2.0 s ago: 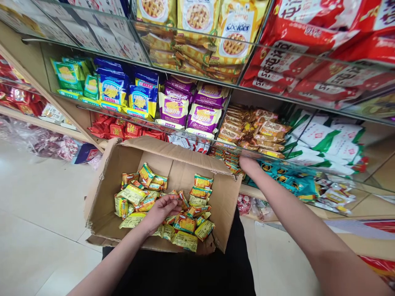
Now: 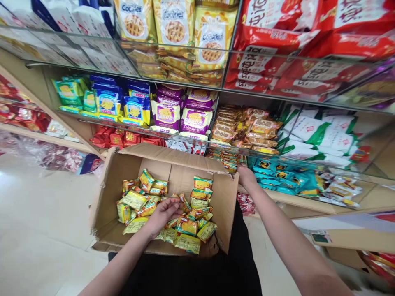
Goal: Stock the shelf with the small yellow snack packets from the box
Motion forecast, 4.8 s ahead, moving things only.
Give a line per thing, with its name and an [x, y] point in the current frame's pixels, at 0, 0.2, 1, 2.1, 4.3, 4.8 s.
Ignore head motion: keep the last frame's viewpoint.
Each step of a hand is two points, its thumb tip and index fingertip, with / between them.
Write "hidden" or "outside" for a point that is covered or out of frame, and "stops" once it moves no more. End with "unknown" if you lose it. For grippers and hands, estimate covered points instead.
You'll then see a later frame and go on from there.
open cardboard box: [165, 201] [165, 201] [165, 201] [165, 201] [165, 201] [170, 219]
small yellow-orange snack packets: hidden hidden [181, 210] [198, 222] hidden hidden
left hand: [182, 205]/[182, 203] [171, 201]/[174, 195] [179, 215]/[177, 195] [199, 231]/[195, 203] [174, 237]/[184, 216] [115, 200]/[116, 195]
right hand: [238, 174]/[236, 169] [241, 178]/[239, 171] [188, 214]/[186, 203] [214, 221]/[210, 215] unknown

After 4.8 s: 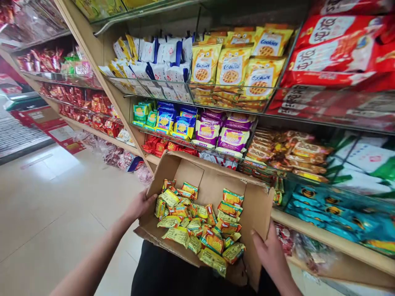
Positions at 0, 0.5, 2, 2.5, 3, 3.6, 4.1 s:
open cardboard box: [206, 219] [227, 234] [220, 222] [222, 223] [221, 228] [216, 224] [219, 226]
small yellow-orange snack packets: [233, 198] [233, 198] [233, 198] [233, 198] [233, 198] [247, 216] [258, 185]
left hand: [158, 194]/[157, 190] [176, 208]/[175, 205] [194, 177]/[196, 165] [231, 172]/[236, 168] [243, 203]/[250, 204] [246, 219]/[249, 212] [264, 187]/[258, 173]
right hand: [252, 226]/[262, 214] [292, 247]/[297, 230] [270, 198]/[258, 192] [270, 200]/[258, 190] [271, 200]/[260, 190] [269, 199]/[260, 190] [272, 181]/[261, 174]

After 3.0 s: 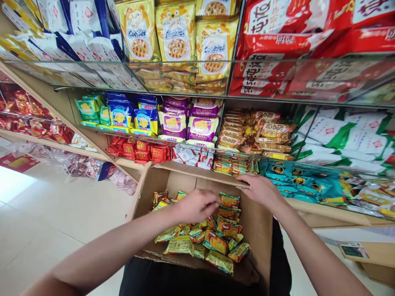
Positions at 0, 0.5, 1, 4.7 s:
open cardboard box: [201, 229] [195, 226] [195, 231] [198, 219]
small yellow-orange snack packets: [229, 201] [227, 206] [231, 177] hidden
left hand: [218, 199]/[225, 197] [226, 209]/[228, 201] [235, 180]/[229, 165] [199, 181]/[205, 174]
right hand: [245, 187]/[235, 179] [243, 187]/[235, 179] [243, 172]/[233, 164] unknown

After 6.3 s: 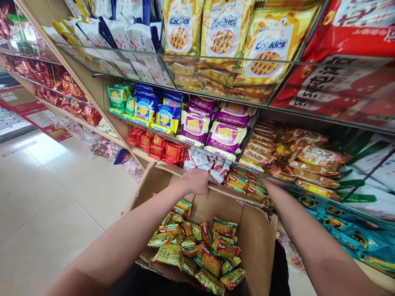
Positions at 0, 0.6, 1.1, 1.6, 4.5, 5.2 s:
open cardboard box: [202, 234] [201, 238] [195, 232] [194, 245] [204, 236] [204, 237]
small yellow-orange snack packets: [224, 227] [224, 227] [219, 230] [228, 235] hidden hidden
left hand: [210, 191]/[218, 183] [213, 192]/[218, 184] [212, 194]/[218, 185] [219, 240]/[225, 211] [221, 196]/[222, 188] [221, 197]/[222, 187]

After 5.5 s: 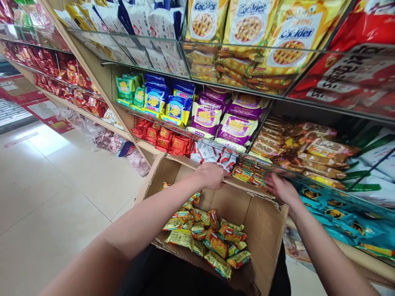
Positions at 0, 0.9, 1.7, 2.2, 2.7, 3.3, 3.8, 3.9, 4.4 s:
open cardboard box: [210, 224] [207, 216] [209, 223] [220, 247] [225, 234] [221, 234] stops
bunch of yellow snack packets: hidden [228, 227] [257, 202] [276, 218] [272, 212] [254, 197] [225, 213] [221, 213] [220, 212]
right hand: [271, 173]/[264, 174] [231, 233]/[230, 225] [253, 206]/[262, 204] [269, 215]/[281, 210] [265, 214]/[274, 208] [257, 196]/[254, 188] [230, 212]/[230, 199] [225, 213]/[225, 201] [227, 210]/[230, 203]

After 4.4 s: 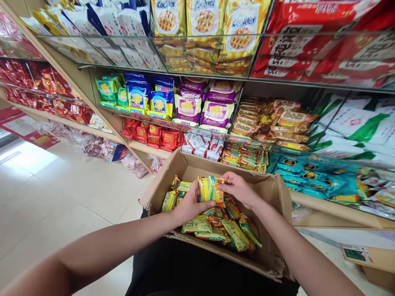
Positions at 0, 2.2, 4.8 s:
left hand: [216, 204]/[209, 182] [216, 196]/[211, 188] [211, 202]/[211, 203]
right hand: [217, 187]/[219, 182] [232, 151]/[232, 152] unknown

